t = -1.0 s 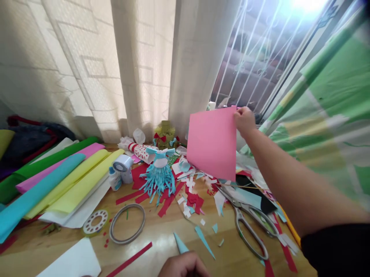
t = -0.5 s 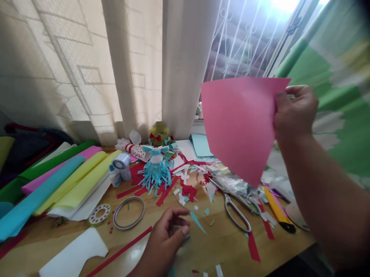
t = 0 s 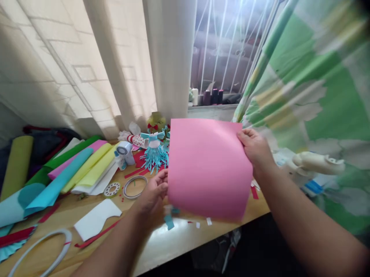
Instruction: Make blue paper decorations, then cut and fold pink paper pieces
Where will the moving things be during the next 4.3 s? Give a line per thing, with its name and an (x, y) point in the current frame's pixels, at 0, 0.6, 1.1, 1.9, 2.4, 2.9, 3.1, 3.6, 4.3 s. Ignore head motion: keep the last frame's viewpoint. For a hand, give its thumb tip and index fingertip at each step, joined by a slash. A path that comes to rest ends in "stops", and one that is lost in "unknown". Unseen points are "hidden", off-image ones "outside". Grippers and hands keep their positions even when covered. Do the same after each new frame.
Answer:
smooth pink paper sheet: (208, 168) (149, 144) (64, 226) (106, 222) (188, 219) (201, 241) (190, 246) (185, 241) (186, 241)
pink paper piece: hidden hidden hidden hidden hidden hidden hidden (208, 239) (226, 232)
small blue paper cone: (169, 220) (169, 220) (167, 175) (176, 160) stops
small blue paper scrap: (176, 211) (176, 211) (173, 201) (183, 171) stops
left hand: (171, 182)/(176, 173) (121, 160)/(116, 161) (53, 206)/(54, 205) (89, 227)/(91, 212) (158, 209)/(158, 211) (205, 214)/(202, 212) (202, 196)/(197, 202) (201, 200)/(197, 208) (202, 209)/(200, 205)
right hand: (235, 135)/(239, 138) (197, 198)/(188, 181) (176, 197)/(170, 184) (180, 175)/(178, 166) (210, 189)/(212, 194) (212, 194)/(214, 199) (208, 197)/(202, 200) (199, 202)/(197, 196) (212, 200)/(209, 193)

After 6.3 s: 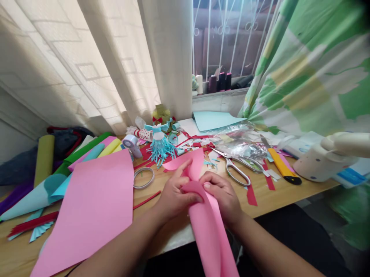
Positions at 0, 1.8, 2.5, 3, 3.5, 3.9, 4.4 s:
pink paper piece: (202, 206) (189, 193) (195, 211) (193, 197) (192, 185) (194, 181) (193, 178)
left hand: (201, 195)/(195, 198) (207, 224)/(196, 171) (204, 220)/(212, 214) unknown
right hand: (205, 183)/(202, 188) (182, 188)/(179, 181) (178, 206)/(166, 198) (181, 195)/(192, 214) (180, 195)/(181, 180) (194, 183)/(194, 171) (190, 189)/(192, 163)

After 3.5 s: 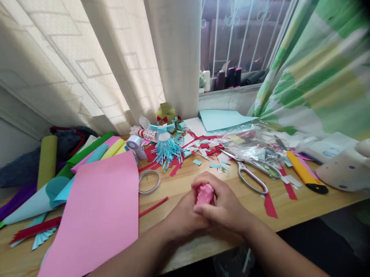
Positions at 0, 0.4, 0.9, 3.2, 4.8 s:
pink paper piece: (205, 195) (207, 190) (206, 186) (196, 192) hidden
left hand: (220, 220)/(216, 197) (197, 186)/(191, 188) (188, 190)/(189, 188) unknown
right hand: (193, 208)/(193, 190) (207, 192)/(205, 177) (203, 200)/(202, 168) (160, 252)/(163, 200) (176, 216)/(182, 226)

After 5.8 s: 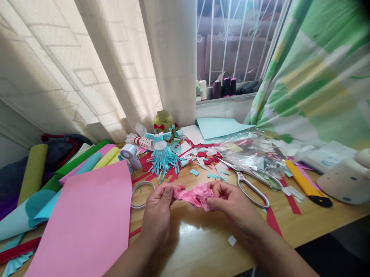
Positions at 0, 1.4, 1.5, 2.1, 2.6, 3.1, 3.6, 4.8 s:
pink paper piece: (195, 195) (196, 194) (195, 192) (227, 187) (199, 203) (193, 193) (202, 215) (225, 243)
left hand: (173, 185)/(179, 190) (207, 228)/(194, 182) (211, 242)/(201, 189) (174, 186)/(168, 187) (191, 201)/(190, 190) (182, 192)/(180, 183) (187, 197)/(188, 194) (205, 218)/(206, 203)
right hand: (206, 201)/(219, 201) (198, 206)/(201, 171) (198, 204)/(198, 177) (237, 181)/(236, 177) (218, 202)/(216, 203) (209, 193)/(213, 181) (224, 193)/(212, 187) (212, 202)/(210, 188)

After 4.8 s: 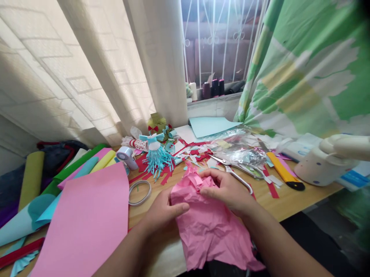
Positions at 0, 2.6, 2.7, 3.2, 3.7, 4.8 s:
pink paper piece: (208, 223) (202, 200) (204, 190) (203, 194) (190, 210) (210, 183)
right hand: (198, 191)/(197, 180) (190, 218)/(193, 214) (191, 203)/(199, 214) (202, 179)/(200, 169) (180, 240)/(186, 238) (206, 179)/(203, 173)

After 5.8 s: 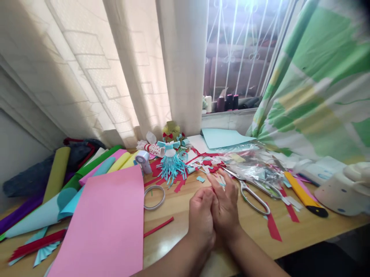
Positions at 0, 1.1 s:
left hand: (209, 188)/(217, 194) (187, 181)/(191, 180)
right hand: (213, 191)/(208, 177) (192, 190)/(185, 181)

